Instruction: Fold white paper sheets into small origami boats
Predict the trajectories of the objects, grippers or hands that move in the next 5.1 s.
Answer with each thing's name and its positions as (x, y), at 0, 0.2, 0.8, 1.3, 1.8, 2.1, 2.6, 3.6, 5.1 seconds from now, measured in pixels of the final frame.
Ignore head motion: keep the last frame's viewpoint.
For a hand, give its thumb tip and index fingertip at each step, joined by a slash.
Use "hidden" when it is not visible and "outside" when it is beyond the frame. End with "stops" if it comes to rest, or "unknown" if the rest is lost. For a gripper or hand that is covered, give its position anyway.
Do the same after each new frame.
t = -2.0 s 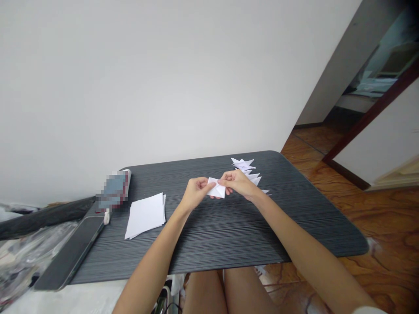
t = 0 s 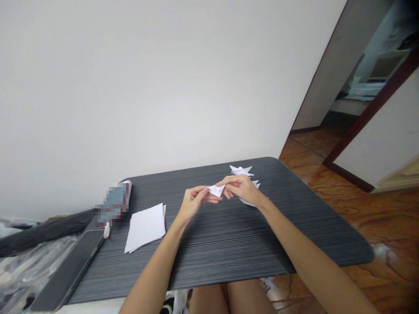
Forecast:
left hand: (210, 189)/(217, 189) (206, 187)/(214, 188) (215, 191)/(219, 188) (217, 193)/(223, 189) (217, 192)/(222, 188) (219, 194)/(224, 192) (218, 194)/(223, 192) (216, 191)/(221, 189) (213, 192)/(215, 192)
right hand: (224, 188)/(216, 187) (226, 186)/(218, 185) (219, 187)/(213, 182) (220, 188)/(219, 186) (222, 187)/(218, 182) (223, 188)/(221, 186) (224, 188)/(221, 186) (220, 185)/(216, 182) (214, 192)/(214, 191)

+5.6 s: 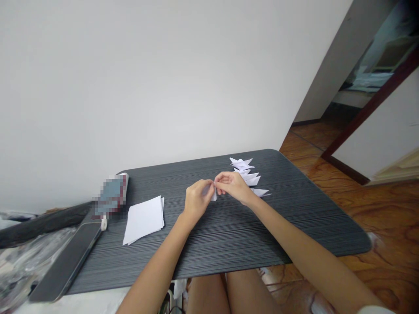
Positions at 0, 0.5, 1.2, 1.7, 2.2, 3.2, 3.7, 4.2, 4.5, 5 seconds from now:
folded white paper boat: (215, 192) (215, 190) (218, 191) (219, 188) (220, 188) (220, 190) (221, 188) (221, 190) (222, 190) (220, 180)
left hand: (213, 185)/(215, 185) (213, 189)/(218, 185) (217, 194)/(223, 185) (221, 186)/(223, 190) (224, 187)/(225, 191) (221, 184)/(227, 189) (223, 185)/(227, 192) (220, 184)/(228, 193) (222, 185)/(227, 197) (220, 189)/(218, 174)
right hand: (214, 184)/(215, 184) (216, 182)/(218, 182) (217, 179)/(219, 181) (218, 177)/(220, 178) (218, 178)/(220, 180) (219, 178)/(220, 179) (220, 178)/(219, 180) (219, 178)/(220, 180) (219, 180)/(220, 180) (225, 168)/(227, 170)

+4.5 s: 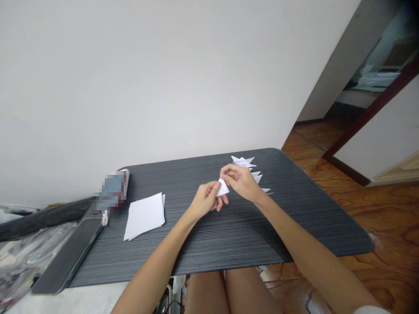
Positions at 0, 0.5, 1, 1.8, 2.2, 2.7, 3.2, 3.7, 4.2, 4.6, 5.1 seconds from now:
folded white paper boat: (223, 188) (222, 178) (219, 178) (220, 184) (219, 184) (221, 178) (215, 186) (214, 181) (210, 177) (211, 179) (215, 188)
left hand: (224, 183)/(228, 195) (221, 187)/(220, 172) (211, 180)/(216, 172) (217, 181)/(221, 182) (216, 182)/(220, 184) (213, 181)/(217, 176) (219, 187)/(222, 178) (215, 181)/(215, 173) (210, 178)/(214, 177) (217, 184)/(216, 181) (215, 184)/(217, 193)
right hand: (220, 177)/(222, 178) (226, 165)/(229, 168) (227, 166)/(228, 169) (224, 172)/(223, 175) (219, 173)/(221, 174) (225, 167)/(224, 171) (215, 183)/(213, 178) (217, 179)/(211, 173) (218, 179)/(209, 178) (213, 180)/(213, 178) (214, 180)/(213, 184)

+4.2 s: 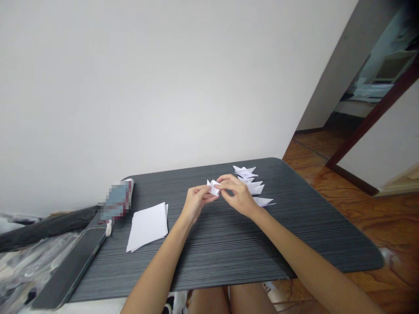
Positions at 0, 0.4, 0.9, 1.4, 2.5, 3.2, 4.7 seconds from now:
folded white paper boat: (213, 188) (214, 189) (219, 198) (217, 192) (217, 196) (214, 184) (216, 189)
left hand: (214, 188)/(218, 187) (221, 194)/(220, 191) (219, 194)/(220, 203) (215, 192)/(218, 189) (214, 191)/(218, 190) (200, 183)/(205, 182) (213, 197)/(215, 197)
right hand: (221, 189)/(213, 188) (217, 190)/(217, 188) (217, 190)/(216, 194) (218, 188)/(216, 191) (218, 190)/(216, 193) (228, 177)/(226, 180) (220, 201)/(211, 183)

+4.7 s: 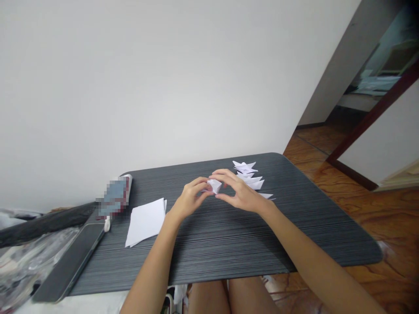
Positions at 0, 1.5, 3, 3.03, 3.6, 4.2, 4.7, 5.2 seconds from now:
folded white paper boat: (214, 185) (215, 183) (213, 195) (212, 197) (212, 199) (214, 195) (215, 192) (215, 191)
right hand: (219, 197)/(210, 179) (220, 185)/(220, 184) (218, 192)/(215, 193) (218, 193)/(215, 194) (216, 203)/(215, 204) (216, 201)/(216, 202) (216, 196)/(219, 197) (216, 195)/(216, 194)

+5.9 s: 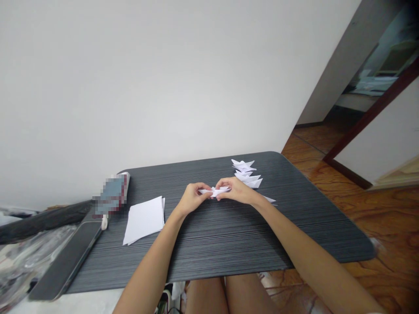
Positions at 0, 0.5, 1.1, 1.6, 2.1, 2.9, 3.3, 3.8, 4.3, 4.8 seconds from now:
folded white paper boat: (215, 191) (215, 194) (215, 195) (216, 197) (217, 186) (217, 181) (215, 182) (213, 182) (215, 179) (217, 179)
left hand: (213, 194)/(213, 193) (214, 195)/(212, 196) (216, 197)/(214, 195) (216, 195)/(215, 196) (218, 189)/(216, 189) (215, 184)/(211, 181) (220, 188)/(215, 182) (215, 183)/(215, 185) (211, 183)/(209, 180) (211, 185)/(213, 181)
right hand: (216, 198)/(218, 193) (218, 195)/(227, 194) (217, 196)/(216, 195) (217, 196)/(217, 199) (216, 188)/(216, 188) (217, 179)/(218, 181) (216, 179)/(218, 181) (215, 181)/(215, 183) (219, 177)/(219, 180) (217, 179)/(218, 184)

